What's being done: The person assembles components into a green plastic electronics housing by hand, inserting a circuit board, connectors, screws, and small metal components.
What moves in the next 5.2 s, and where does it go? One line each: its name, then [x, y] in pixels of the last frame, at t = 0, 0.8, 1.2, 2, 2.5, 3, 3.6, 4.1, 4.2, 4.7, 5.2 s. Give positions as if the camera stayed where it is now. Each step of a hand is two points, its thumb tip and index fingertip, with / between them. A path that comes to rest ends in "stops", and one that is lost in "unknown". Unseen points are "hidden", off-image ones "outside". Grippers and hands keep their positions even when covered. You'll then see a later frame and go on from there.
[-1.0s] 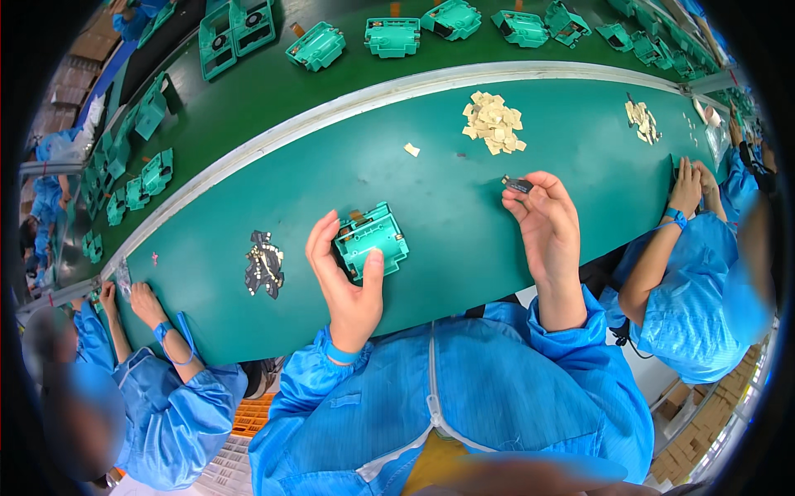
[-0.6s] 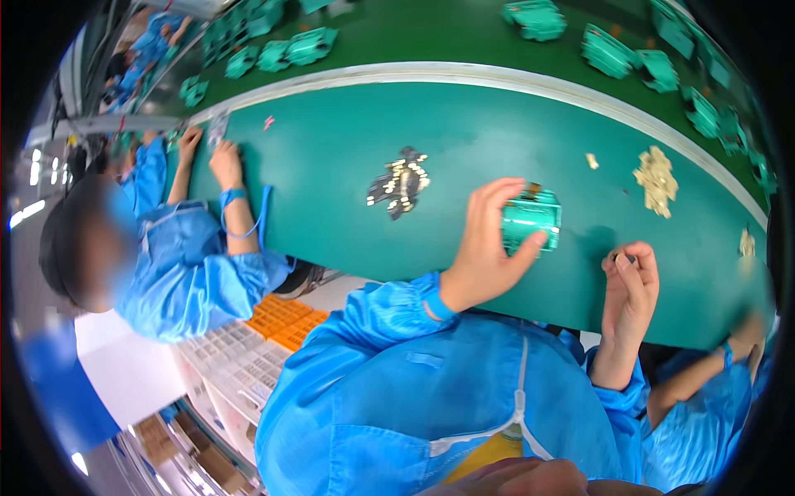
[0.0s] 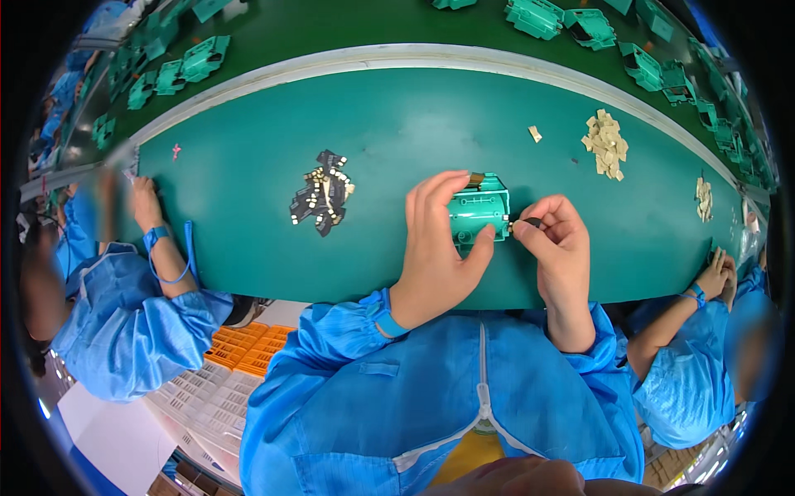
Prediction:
green plastic housing: [478, 211] [481, 211] [480, 212] [477, 211] [478, 215] [526, 225] [546, 224] [552, 233] stops
small black flexible circuit piece: [527, 224] [525, 231] [523, 230] [517, 224] [514, 220] [555, 245] [552, 250] [548, 252] [547, 251] [542, 252] [540, 251]
left hand: [484, 228]/[465, 177] [487, 236]/[467, 174] [489, 235]/[467, 177] [487, 233]/[464, 177] [483, 244]/[467, 167] [528, 259]/[527, 179] [519, 262]/[527, 185] [527, 258]/[538, 215] [528, 257]/[539, 215] [520, 256]/[531, 209] [520, 255]/[529, 211]
right hand: [517, 223]/[530, 217] [512, 232]/[537, 221] [513, 234]/[535, 220] [512, 230]/[529, 212] [512, 227]/[517, 210] [563, 250]/[556, 237] [562, 256]/[562, 256] [556, 256]/[558, 256] [555, 256]/[559, 256] stops

